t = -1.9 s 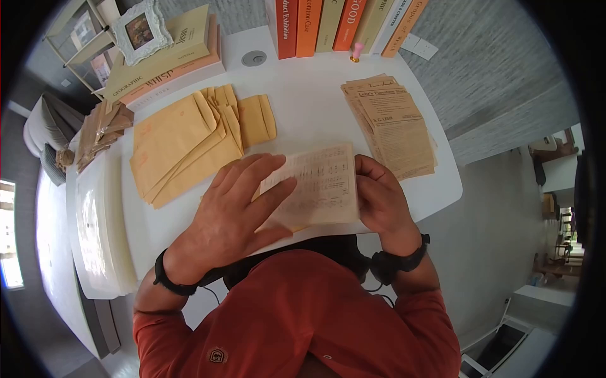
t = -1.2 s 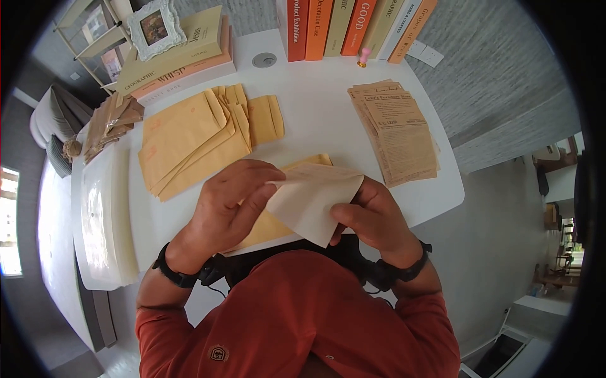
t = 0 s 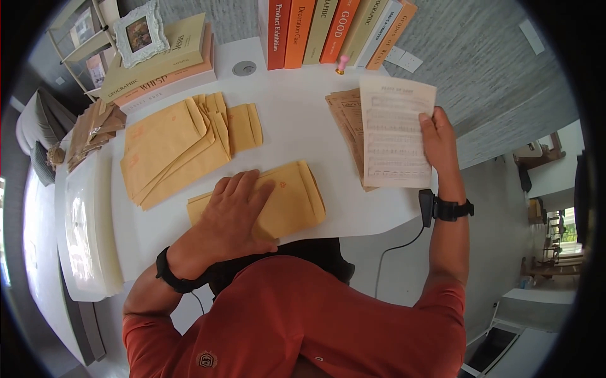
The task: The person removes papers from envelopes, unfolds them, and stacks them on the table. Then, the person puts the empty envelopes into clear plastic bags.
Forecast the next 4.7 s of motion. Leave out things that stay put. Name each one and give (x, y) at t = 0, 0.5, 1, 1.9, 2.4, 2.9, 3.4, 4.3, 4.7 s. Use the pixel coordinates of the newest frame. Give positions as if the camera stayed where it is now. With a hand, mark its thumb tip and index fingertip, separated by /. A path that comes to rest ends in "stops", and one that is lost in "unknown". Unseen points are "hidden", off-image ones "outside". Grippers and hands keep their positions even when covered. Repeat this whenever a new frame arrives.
pale pink sheet music: (397, 132) (372, 135) stops
cream sheet music with bold title: hidden hidden hidden (296, 188) (281, 202) (291, 193) (276, 185) (265, 184) (303, 210)
yellow envelope: (260, 203) (262, 197) (262, 197) (164, 154) stops
left hand: (270, 243)/(271, 183) (259, 237)/(268, 172) (255, 229)/(257, 170) (232, 212)/(247, 190) (225, 196)/(226, 179) (235, 220)/(239, 207) (223, 199)/(215, 188) (200, 157)/(205, 157) (232, 170)/(235, 162)
right hand: (423, 114)/(420, 113) (388, 142)/(388, 136) (308, 200)/(305, 180) (333, 169)/(328, 168) (320, 178)/(319, 177) (328, 177)/(320, 172) (331, 177)/(325, 171) (340, 196)/(318, 193) (326, 201)/(330, 187)

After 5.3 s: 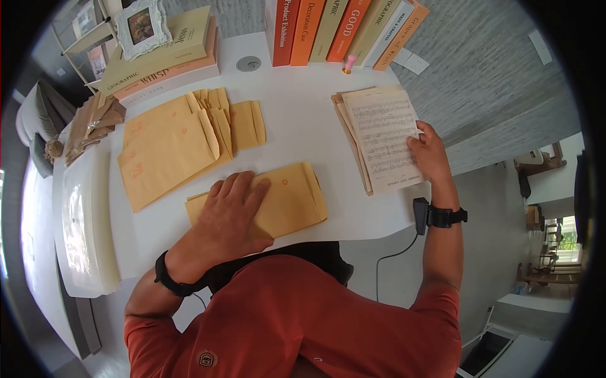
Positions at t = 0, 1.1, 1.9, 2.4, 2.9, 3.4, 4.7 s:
tan sheet music: hidden (316, 193) (299, 196) (276, 190) (301, 197) (405, 143) (374, 140)
yellow envelope: (260, 202) (252, 200) (166, 159) stops
yellow envelope: hidden hidden (221, 236) (221, 236) (221, 236) (221, 236) (259, 208)
left hand: (264, 239)/(265, 181) (243, 233)/(259, 176) (238, 225)/(245, 205) (220, 183)/(217, 149) (242, 189)/(259, 180) (269, 241)/(275, 189) (258, 245)/(278, 187)
right hand: (410, 139)/(410, 127) (321, 194)/(319, 187) (338, 185)/(333, 178) (331, 193)/(320, 175) (362, 197)/(356, 184) (438, 127)/(436, 125) (319, 199)/(314, 194)

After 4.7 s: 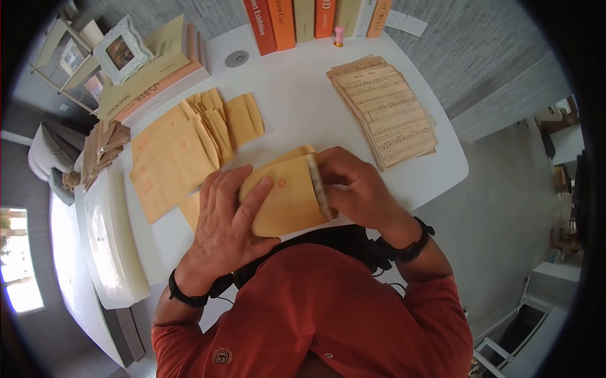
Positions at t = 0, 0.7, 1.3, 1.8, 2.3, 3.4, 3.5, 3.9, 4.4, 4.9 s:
greenish patterned sheet music: (318, 187) (310, 184) (278, 186) (297, 189) (415, 109) (375, 108) stops
brown sheet music with dark notes: hidden hidden hidden hidden hidden hidden hidden (331, 143) (306, 188) (311, 188)
yellow envelope: (267, 200) (173, 169) (173, 169) (173, 169) (173, 169) (173, 169) (173, 169) hidden hidden hidden
yellow envelope: hidden (230, 234) (230, 234) (230, 234) (230, 234) (267, 197) (268, 197) (169, 157) (174, 169) (174, 169)
left hand: (268, 239)/(271, 178) (245, 215)/(252, 195) (221, 190)/(217, 170) (243, 183)/(255, 165) (280, 234)/(269, 177) (270, 231)/(267, 175) (268, 234)/(267, 176) (175, 193)/(158, 137) (243, 226)/(246, 209) (244, 221)/(248, 205)
right hand: (323, 184)/(317, 179) (339, 155)/(329, 148) (337, 175)/(322, 161) (358, 186)/(345, 166) (443, 87)/(439, 83) (321, 191)/(311, 184) (321, 187)/(314, 181) (380, 144)/(365, 143) (353, 152)/(337, 167) (360, 148)/(337, 164)

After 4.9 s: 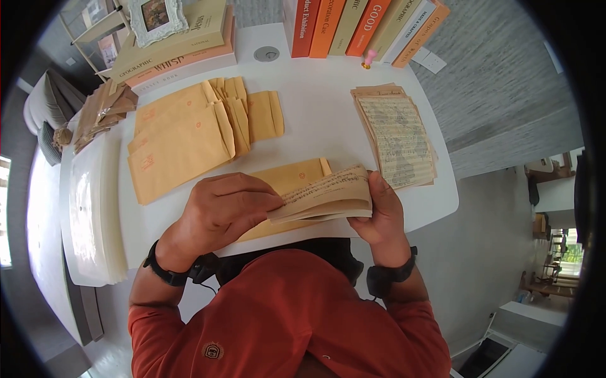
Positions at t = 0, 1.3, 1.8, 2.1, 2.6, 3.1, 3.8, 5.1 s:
brown sheet music with dark notes: (322, 197) (308, 200) (315, 214) (400, 173) (397, 139) stops
yellow envelope: (279, 189) (279, 189) (279, 189) (279, 189) (279, 189) (291, 196) (290, 205) (188, 151)
left hand: (265, 218)/(273, 203) (251, 177)/(259, 154) (262, 175)/(270, 147) (285, 209)/(286, 165) (282, 231)/(289, 171) (276, 232)/(285, 167) (278, 233)/(296, 187) (245, 218)/(254, 198)
right hand: (380, 169)/(355, 179) (361, 201)/(352, 177) (359, 213)/(363, 194) (450, 172)/(452, 159) (435, 135)/(440, 119) (344, 213)/(358, 179) (345, 219)/(341, 196) (360, 183)/(344, 168)

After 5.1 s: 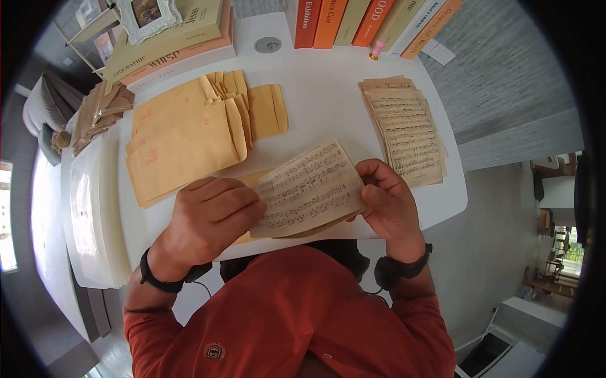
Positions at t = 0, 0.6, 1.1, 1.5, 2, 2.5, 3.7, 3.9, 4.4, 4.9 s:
cream sheet music with title page: (308, 191) (320, 206) (328, 208) (311, 193) (345, 254) (423, 135) (417, 147) stops
yellow envelope: (254, 184) (254, 184) (254, 184) (254, 184) (254, 184) (254, 184) (280, 222) (280, 222) (275, 219) (178, 170)
left hand: (248, 226)/(257, 206) (270, 229)/(276, 203) (270, 230)/(286, 217) (244, 188)/(241, 160) (271, 203)/(288, 174) (289, 233)/(291, 178) (286, 247)/(291, 192) (288, 249)/(297, 195) (282, 250)/(303, 201) (220, 200)/(233, 142)
right hand: (370, 188)/(353, 171) (374, 187)/(368, 177) (382, 182)/(376, 174) (381, 217)/(376, 197) (384, 227)/(392, 212) (443, 131)/(441, 128) (349, 217)/(341, 211) (343, 227)/(331, 223) (334, 225)/(327, 211) (402, 181)/(396, 176)

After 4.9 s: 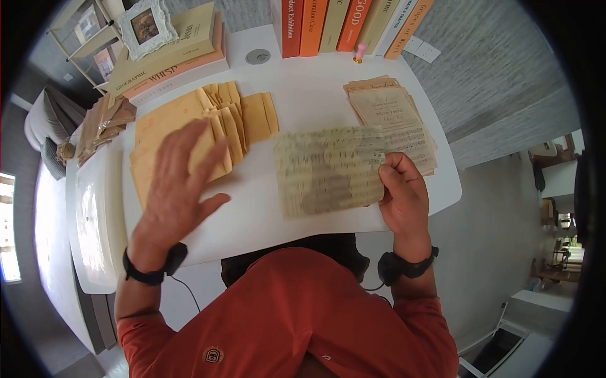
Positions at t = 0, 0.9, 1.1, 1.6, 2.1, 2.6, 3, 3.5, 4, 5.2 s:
greenish sheet music with gray picture: (330, 171) (333, 215) (330, 198) (342, 200) (335, 206) (319, 201) (425, 158) (397, 134) (401, 132) (445, 202)
stack of brown vintage papers: (391, 121) (391, 121) (391, 121) (391, 121) (391, 121) (391, 121) (391, 121) (391, 121) (413, 124) (480, 191)
left hand: (218, 198)/(226, 140) (280, 212)/(294, 189) (271, 198)/(287, 174) (297, 233)/(306, 222) (290, 231)/(288, 218) (272, 178)/(267, 141) (323, 231)/(324, 206) (372, 171)/(355, 148) (377, 109)/(355, 77) (404, 192)/(397, 150)
right hand: (386, 169)/(380, 165) (380, 172)/(377, 171) (384, 170)/(380, 171) (377, 171)/(375, 171) (386, 177)/(374, 175) (385, 214)/(383, 192) (461, 131)/(458, 124) (427, 116)/(432, 116) (426, 125)/(433, 118) (465, 230)/(476, 204)

